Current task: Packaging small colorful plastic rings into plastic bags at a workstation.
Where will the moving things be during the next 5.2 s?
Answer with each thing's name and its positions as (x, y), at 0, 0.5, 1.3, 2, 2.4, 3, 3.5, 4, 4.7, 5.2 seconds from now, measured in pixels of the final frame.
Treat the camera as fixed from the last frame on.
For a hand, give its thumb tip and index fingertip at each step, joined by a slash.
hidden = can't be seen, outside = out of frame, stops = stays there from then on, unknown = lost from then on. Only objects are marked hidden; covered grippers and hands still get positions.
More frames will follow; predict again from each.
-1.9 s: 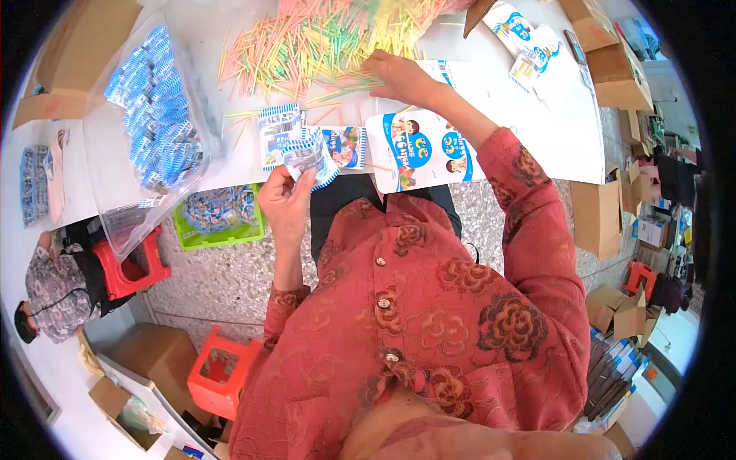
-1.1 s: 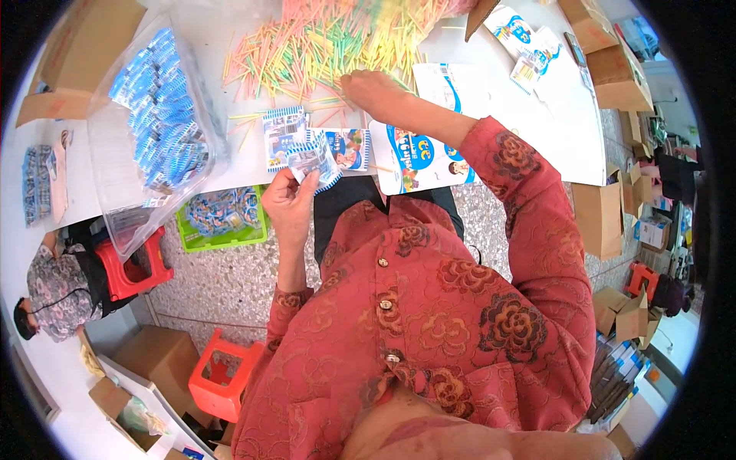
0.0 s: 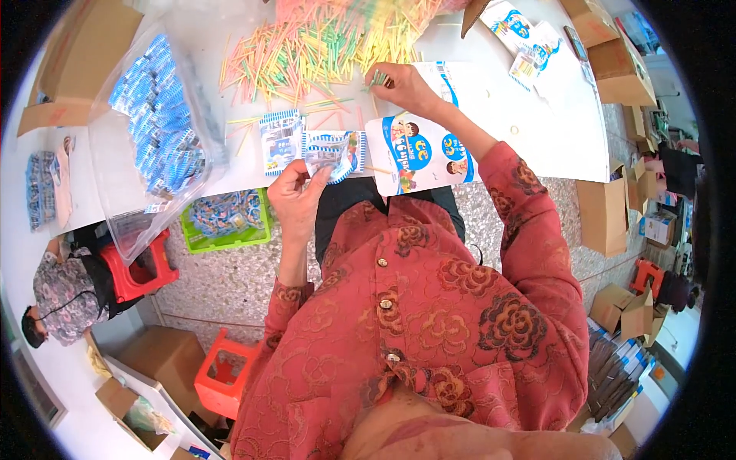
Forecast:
small blue-striped plastic bag: (330, 154) (338, 153) (350, 152) (349, 148) (319, 141) (321, 143) (331, 146) (336, 143) (351, 151) (352, 141)
bunch of green plastic sticks: (381, 79) (382, 68) (370, 110) (352, 139) (320, 143) (323, 147) (333, 151) (337, 148) hidden hidden
bunch of yellow and green plastic sticks: hidden hidden hidden hidden (384, 85) (378, 87) (380, 79) (397, 82) (367, 110) (356, 131)
left hand: (325, 168)/(319, 165) (339, 165)/(333, 158) (346, 160)/(342, 156) (347, 159)/(345, 151) (316, 158)/(309, 148) (322, 159)/(315, 150) (329, 162)/(323, 151) (332, 159)/(326, 149) (347, 158)/(344, 150) (347, 153)/(344, 146)
right hand: (374, 85)/(370, 78) (375, 76)/(376, 68) (365, 129)/(359, 119) (346, 122)/(325, 115) (389, 105)/(398, 78) (389, 91)/(383, 88) (384, 88)/(381, 82) (386, 87)/(391, 84) (361, 130)/(357, 123) (351, 117)/(342, 107)

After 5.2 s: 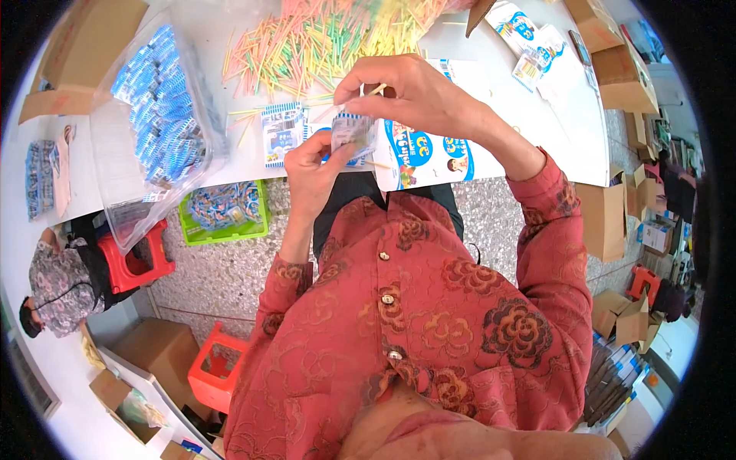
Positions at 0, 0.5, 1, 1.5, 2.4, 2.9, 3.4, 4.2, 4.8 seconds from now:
small blue-striped plastic bag: (354, 135) (361, 115) (376, 129) (399, 145) (366, 145) (372, 142) (375, 144) (427, 127) (510, 68)
bunch of yellow and green plastic sticks: (359, 124) (355, 116) (362, 133) (366, 132) (338, 135) (343, 135) (349, 137) (388, 137) hidden
single orange plastic stick: (378, 164) (378, 164) (378, 164) (378, 164) (378, 164) (373, 165) (419, 112) hidden hidden
left hand: (348, 146)/(346, 140) (349, 138)/(347, 131) (355, 140)/(353, 133) (342, 129)/(344, 131) (308, 129)/(317, 136) (312, 128)/(319, 143) (319, 133)/(325, 143) (384, 138)/(381, 133) (317, 131)/(317, 122)
right hand: (355, 110)/(345, 99) (364, 42)/(334, 72) (339, 99)/(321, 90) (374, 100)/(386, 108) (392, 188)/(390, 183) (376, 169)/(376, 165) (415, 82)/(415, 72) (407, 114)/(397, 107) (500, 65)/(509, 57)

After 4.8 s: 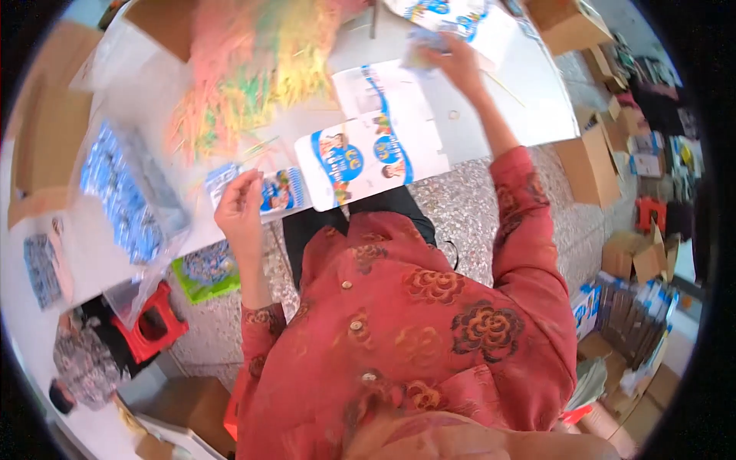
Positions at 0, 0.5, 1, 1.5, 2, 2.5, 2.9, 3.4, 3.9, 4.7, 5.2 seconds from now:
small blue-striped plastic bag: (422, 53) (453, 33) (425, 49) stops
small blue-striped plastic bag: (223, 183) (223, 183) (222, 199) (215, 203) (228, 197) (225, 206) (225, 210) (228, 214) (221, 212) (250, 210) (237, 208)
small blue-striped plastic bag: hidden hidden hidden hidden hidden hidden (233, 190) (230, 199) (228, 203) (244, 213) (233, 214)
left hand: (254, 184)/(252, 174) (220, 187)/(199, 179) (218, 180)/(209, 182) (223, 180)/(219, 180) (247, 185)/(240, 184) (248, 187)/(239, 191) (252, 188)/(238, 191) (258, 198)/(231, 182) (256, 198)/(233, 188) (269, 208)/(243, 198) (260, 209)/(234, 197)
right hand: (421, 51)/(430, 38) (452, 39)/(462, 20) (342, 117)/(330, 105) (241, 172)/(238, 161) (242, 173)/(238, 164) (252, 173)/(242, 151) (256, 178)/(250, 168) (255, 186)/(236, 176) (261, 193)/(233, 167) (272, 173)/(261, 166) (335, 76)/(307, 74)

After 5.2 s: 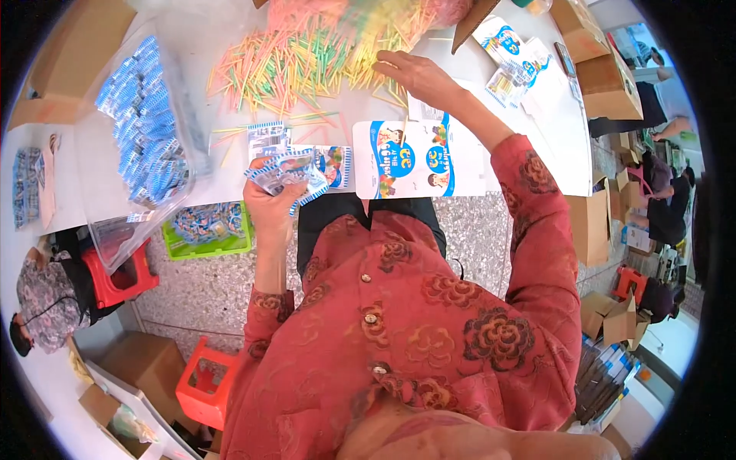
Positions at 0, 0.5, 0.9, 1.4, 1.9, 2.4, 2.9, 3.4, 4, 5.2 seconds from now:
small blue-striped plastic bag: (302, 171) (308, 173) (307, 172) (312, 172) (325, 167) (332, 169) (337, 167) (336, 158) (344, 145) (507, 85)
small blue-striped plastic bag: (269, 177) (272, 176) (271, 175) (277, 171) (289, 170) (300, 168) (302, 169) (305, 154) (306, 144) (345, 152)
bunch of yellow plastic sticks: (377, 71) (373, 74) (376, 68) (395, 65) (379, 84) (364, 125) (364, 121) (355, 132) (339, 132) hidden
left hand: (301, 181)/(275, 160) (305, 180)/(279, 159) (306, 180)/(281, 160) (310, 179)/(284, 154) (321, 173)/(301, 156) (330, 170)/(312, 155) (332, 173)/(312, 156) (341, 161)/(318, 140) (342, 153)/(317, 130) (351, 151)/(357, 146)
right hand: (402, 75)/(378, 64) (387, 80)/(371, 73) (387, 75)/(375, 70) (379, 66)/(388, 68) (373, 85)/(378, 85) (355, 127)/(352, 125) (353, 122)/(354, 121) (356, 139)/(345, 124) (366, 128)/(354, 115) (467, 79)/(469, 65)

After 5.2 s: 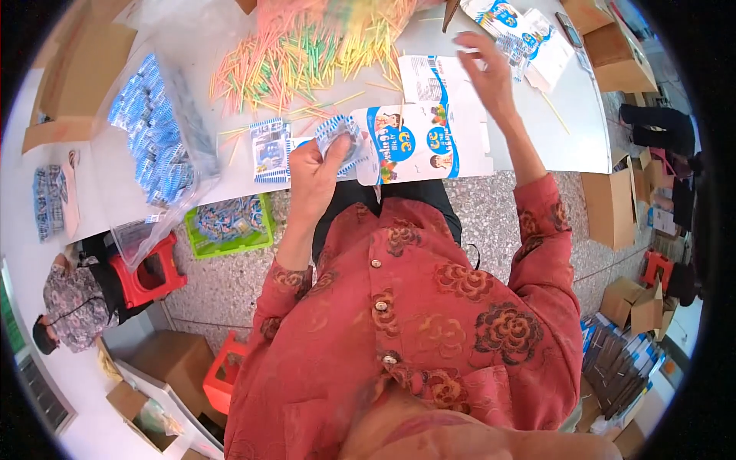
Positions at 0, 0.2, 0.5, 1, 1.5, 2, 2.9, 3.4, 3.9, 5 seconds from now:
small blue-striped plastic bag: (338, 140) (331, 150) (335, 153) (337, 157) (345, 155) (336, 164) (305, 158) (308, 159) (312, 159) (317, 151)
bunch of yellow plastic sticks: hidden hidden hidden hidden hidden hidden hidden (350, 54) (349, 57) (365, 74)
left hand: (343, 139)/(351, 133) (343, 148)/(345, 141) (346, 152)/(344, 143) (351, 159)/(346, 152) (360, 161)/(351, 155) (348, 168)/(343, 160) (305, 165)/(297, 156) (311, 166)/(303, 155) (314, 168)/(305, 152) (318, 161)/(312, 146)
right hand: (462, 55)/(461, 41) (393, 96)/(383, 79) (356, 157)/(337, 126) (361, 153)/(360, 144) (361, 158)/(355, 147) (354, 167)/(351, 157) (386, 56)/(371, 48) (366, 53)/(347, 49) (362, 53)/(352, 50) (356, 83)/(356, 78)

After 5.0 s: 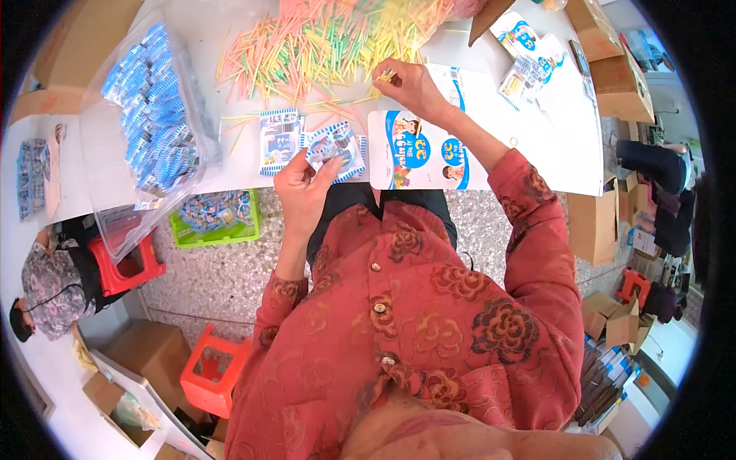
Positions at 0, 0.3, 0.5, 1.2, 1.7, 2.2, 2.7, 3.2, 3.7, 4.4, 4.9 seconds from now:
small blue-striped plastic bag: (333, 149) (334, 157) (346, 153) (349, 154) (349, 154) (354, 154) (355, 148) (354, 138) (346, 133) (350, 129) (353, 132)
bunch of yellow plastic sticks: (386, 76) (395, 74) (380, 115) (372, 145) (374, 136) (363, 119) (347, 122) (348, 118) (333, 118) (345, 113) (350, 119)
left hand: (334, 160)/(328, 143) (341, 160)/(336, 157) (344, 162)/(335, 160) (349, 159)/(344, 158) (345, 157)/(342, 156) (351, 158)/(343, 153) (354, 153)/(352, 141) (355, 147)/(353, 136) (350, 143)/(347, 129) stops
right hand: (376, 84)/(376, 78) (384, 82)/(384, 72) (377, 117)/(372, 103) (379, 148)/(375, 139) (375, 143)/(371, 131) (357, 135)/(352, 124) (353, 103)/(337, 105) (356, 85)/(337, 95) (345, 103)/(322, 90) (367, 79)/(341, 66) (365, 84)/(344, 83)

